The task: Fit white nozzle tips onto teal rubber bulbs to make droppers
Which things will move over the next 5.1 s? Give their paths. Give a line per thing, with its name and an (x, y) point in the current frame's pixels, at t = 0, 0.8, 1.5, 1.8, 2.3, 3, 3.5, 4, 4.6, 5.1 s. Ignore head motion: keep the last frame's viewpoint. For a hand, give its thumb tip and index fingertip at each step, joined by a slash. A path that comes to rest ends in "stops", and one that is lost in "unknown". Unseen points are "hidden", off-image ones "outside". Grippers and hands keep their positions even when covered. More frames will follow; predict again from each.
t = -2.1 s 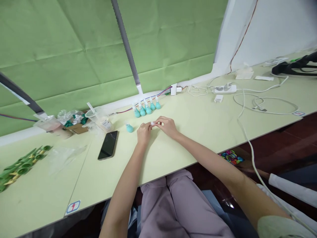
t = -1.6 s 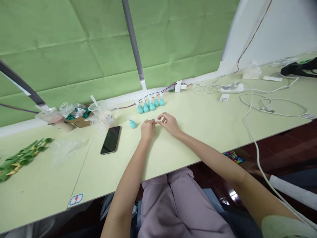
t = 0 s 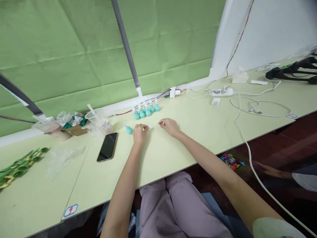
teal rubber bulb: (129, 131) (129, 131) (153, 128) (152, 127) (150, 126) (153, 128) (151, 125) (125, 127) (135, 126) (138, 128)
small white nozzle tip: (162, 124) (159, 124) (156, 122) (155, 125) (155, 122) (168, 119) (157, 123) (176, 108) (172, 120) (174, 121)
left hand: (148, 128)/(148, 128) (129, 124)/(117, 123) (156, 124)/(153, 122) (155, 127)/(154, 124) (154, 127)/(152, 122) (156, 129)/(155, 125) (153, 128)/(148, 127) (130, 123)/(128, 127) (138, 125)/(136, 124) (133, 123)/(131, 121)
right hand: (162, 125)/(159, 125) (158, 126)/(156, 125) (159, 123)/(154, 124) (157, 124)/(155, 126) (156, 122)/(156, 124) (167, 120)/(166, 119) (154, 124)/(152, 125) (173, 110)/(172, 108) (170, 122)/(171, 120) (173, 112)/(174, 112)

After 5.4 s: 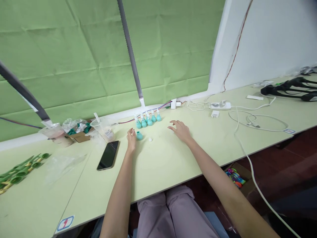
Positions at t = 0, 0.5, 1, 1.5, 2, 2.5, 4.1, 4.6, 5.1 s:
teal rubber bulb: (140, 136) (143, 134) (153, 136) (155, 138) (156, 138) (156, 140) (134, 136) (135, 139) (135, 139)
small white nozzle tip: (171, 130) (163, 127) (157, 133) (157, 137) (158, 137) (158, 138) hidden (162, 133) (162, 133)
left hand: (134, 132)/(133, 129) (146, 135)/(146, 132) (157, 136)/(154, 135) (157, 140)/(154, 139) (159, 141)/(154, 139) (160, 140)/(156, 140) (138, 134)/(132, 128) (124, 134)/(121, 128) (130, 131)/(127, 126)
right hand: (169, 128)/(170, 124) (163, 129)/(163, 126) (159, 133)/(158, 131) (158, 137)/(156, 137) (158, 138)/(157, 137) (158, 140)/(157, 137) unknown

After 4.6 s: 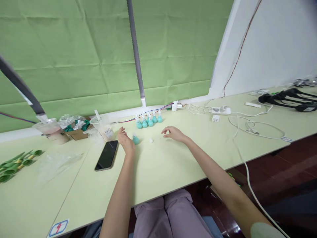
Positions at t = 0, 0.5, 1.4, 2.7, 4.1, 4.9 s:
white plastic cap: (151, 140) (151, 140) (151, 140) (156, 138) (152, 139) (156, 136)
left hand: (126, 134)/(123, 127) (132, 131)/(129, 126) (155, 135)/(153, 131) (159, 136)/(159, 136) (153, 140)/(155, 138) (158, 136)/(157, 134)

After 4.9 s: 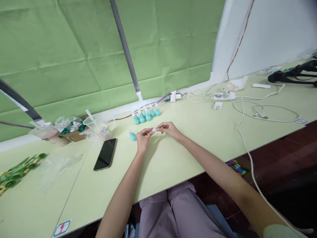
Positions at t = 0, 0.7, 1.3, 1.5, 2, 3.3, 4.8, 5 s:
teal rubber bulb: (133, 137) (133, 137) (133, 137) (133, 137) (133, 137) (137, 135) (147, 139) (146, 139)
white plastic cap: (154, 130) (154, 130) (155, 131) (157, 132) (158, 134) hidden (171, 124) (171, 124)
small white nozzle tip: hidden hidden hidden (152, 135) (150, 136) (133, 130) (147, 132) (147, 132)
left hand: (154, 131)/(153, 129) (155, 131)/(153, 129) (156, 132)/(155, 130) (158, 133)/(157, 132) (159, 134)/(159, 133) (137, 130)/(136, 128) (147, 130)/(151, 135) (147, 130)/(150, 136)
right hand: (157, 130)/(157, 129) (156, 130)/(157, 129) (158, 132)/(158, 131) (159, 134)/(158, 131) (160, 135)/(161, 133) (165, 127)/(163, 123) (146, 130)/(145, 131) (146, 131)/(146, 132)

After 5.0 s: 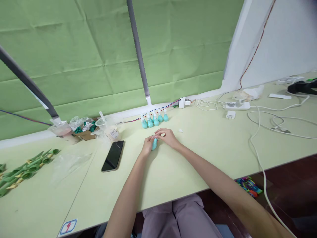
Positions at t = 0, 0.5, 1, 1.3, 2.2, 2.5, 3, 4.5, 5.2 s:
white plastic cap: (180, 130) (180, 130) (180, 130) (180, 130) (180, 130) (180, 130) (180, 130) (181, 129) (163, 134)
right hand: (155, 136)/(154, 136) (156, 140)/(152, 140) (156, 136)/(155, 138) (156, 134)/(156, 136) (156, 135)/(154, 131) (156, 135)/(154, 131) (156, 135)/(156, 136) (182, 131)/(180, 130) (162, 135)/(161, 132)

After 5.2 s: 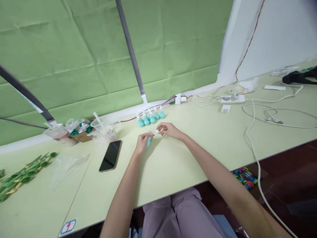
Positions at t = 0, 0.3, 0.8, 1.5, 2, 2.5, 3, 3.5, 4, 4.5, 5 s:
teal rubber bulb: (149, 141) (150, 143) (151, 140) (153, 142) (151, 140) (157, 131) (162, 129) (163, 121) (159, 118) stops
white plastic cap: (158, 132) (156, 131) (157, 135) (158, 138) (147, 132) (156, 122) (161, 120) (157, 117) (157, 112) stops
left hand: (152, 132)/(155, 137) (155, 135)/(157, 136) (157, 140)/(157, 141) (158, 141)/(157, 142) (151, 131)/(152, 127) (137, 131)/(140, 128) (138, 131)/(142, 131) (138, 132)/(142, 132) (140, 131)/(144, 132) (142, 131)/(145, 132) (145, 134)/(146, 140)
right hand: (158, 133)/(156, 130) (157, 130)/(155, 129) (159, 135)/(157, 135) (159, 138)/(156, 135) (152, 145)/(147, 139) (155, 135)/(156, 132) (159, 130)/(160, 127) (160, 124)/(161, 119) (158, 120)/(159, 118) (158, 120)/(158, 116) (166, 125)/(164, 124)

